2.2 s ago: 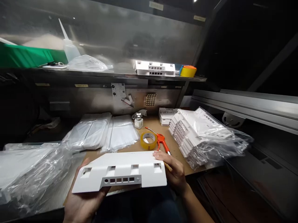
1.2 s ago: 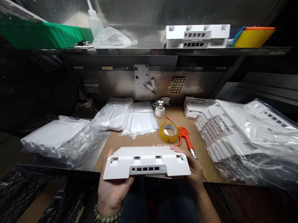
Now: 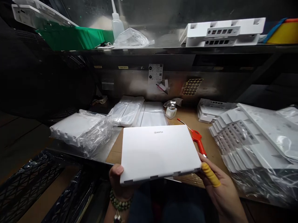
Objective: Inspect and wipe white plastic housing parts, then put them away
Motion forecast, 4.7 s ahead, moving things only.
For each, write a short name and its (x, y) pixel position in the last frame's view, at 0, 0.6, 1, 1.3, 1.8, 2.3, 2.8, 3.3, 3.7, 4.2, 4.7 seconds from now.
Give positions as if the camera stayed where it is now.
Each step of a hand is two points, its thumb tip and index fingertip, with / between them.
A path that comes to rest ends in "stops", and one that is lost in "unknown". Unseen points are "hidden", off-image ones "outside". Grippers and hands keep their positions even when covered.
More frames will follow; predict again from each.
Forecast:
white plastic housing: (159, 152) (159, 155) (159, 155) (157, 160) (156, 162) (153, 164) (158, 155) (160, 155) (138, 143) (140, 143) (143, 144)
small white wipe: (181, 134) (181, 134) (181, 134) (181, 134) (181, 134) (181, 134) (181, 134) (181, 134) (178, 131) (178, 117) (171, 102)
left hand: (122, 167)/(137, 139) (116, 172)/(134, 151) (119, 170)/(133, 151) (142, 155)/(126, 135) (130, 144)/(128, 146) (125, 146)/(131, 145) (139, 159)/(139, 160) (142, 160)/(140, 159) (133, 154)/(132, 148) unknown
right hand: (201, 166)/(196, 153) (201, 169)/(198, 155) (202, 171)/(198, 157) (196, 174)/(192, 161) (193, 176)/(190, 163) (193, 176)/(189, 163) (197, 163)/(195, 154) (196, 165)/(193, 157) (178, 128)/(177, 129) (177, 117)/(178, 116) (171, 105)/(173, 102)

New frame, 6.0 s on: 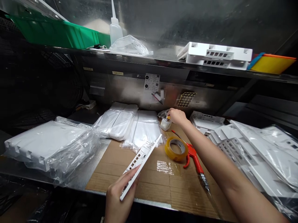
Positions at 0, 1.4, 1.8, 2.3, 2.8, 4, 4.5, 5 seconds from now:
white plastic housing: (141, 161) (144, 164) (145, 164) (145, 165) (144, 163) (149, 176) (147, 177) (147, 178)
small white wipe: (167, 116) (158, 157) (162, 153) (165, 152) (176, 139) (170, 180) (172, 166) (161, 182)
left hand: (136, 180)/(139, 170) (142, 183)/(148, 171) (142, 183)/(148, 170) (142, 184)/(147, 172) (140, 180)/(142, 169) (147, 199)/(157, 186) (143, 194)/(152, 185) (142, 195)/(151, 186)
right hand: (167, 118)/(168, 115) (160, 161)/(157, 160) (164, 157)/(161, 158) (167, 154)/(164, 156) (179, 141)/(177, 143) (176, 182)/(173, 178) (174, 172)/(170, 170) (168, 175)/(165, 175)

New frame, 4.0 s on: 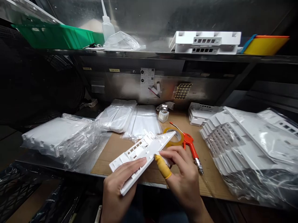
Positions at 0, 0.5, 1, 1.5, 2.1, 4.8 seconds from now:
white plastic housing: (141, 155) (140, 157) (140, 157) (150, 154) (143, 152) (137, 169)
small white wipe: (156, 155) (160, 144) (150, 158) (166, 151) (158, 174) (178, 132)
left hand: (139, 173)/(147, 162) (137, 170)/(143, 162) (136, 171)/(142, 162) (139, 166)/(142, 155) (130, 145)/(142, 140) (117, 175)/(117, 151)
right hand: (163, 158)/(160, 155) (162, 151)/(159, 149) (157, 153)/(154, 153) (167, 154)/(164, 156) (160, 179)/(157, 171) (186, 138)/(181, 133)

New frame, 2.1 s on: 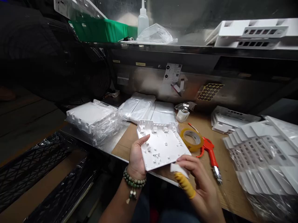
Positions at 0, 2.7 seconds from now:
white plastic housing: (162, 146) (155, 159)
small white wipe: (177, 169) (203, 133)
left hand: (151, 136)/(161, 135) (137, 160)/(137, 139)
right hand: (179, 175)/(177, 166) (212, 141)/(208, 135)

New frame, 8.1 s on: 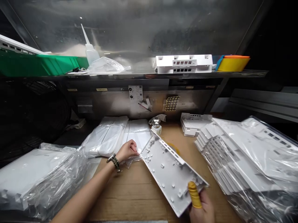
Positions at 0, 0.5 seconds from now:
white plastic housing: (171, 172) (158, 169)
left hand: (139, 149)/(138, 149) (125, 137)/(131, 137)
right hand: (188, 184)/(186, 175) (172, 179)/(170, 166)

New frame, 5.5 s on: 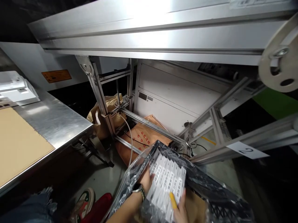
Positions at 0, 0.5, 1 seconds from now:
left hand: (159, 174)/(156, 163) (154, 181)/(155, 169) (152, 202)/(158, 177)
right hand: (174, 194)/(186, 188) (170, 194)/(178, 184) (163, 205)/(170, 186)

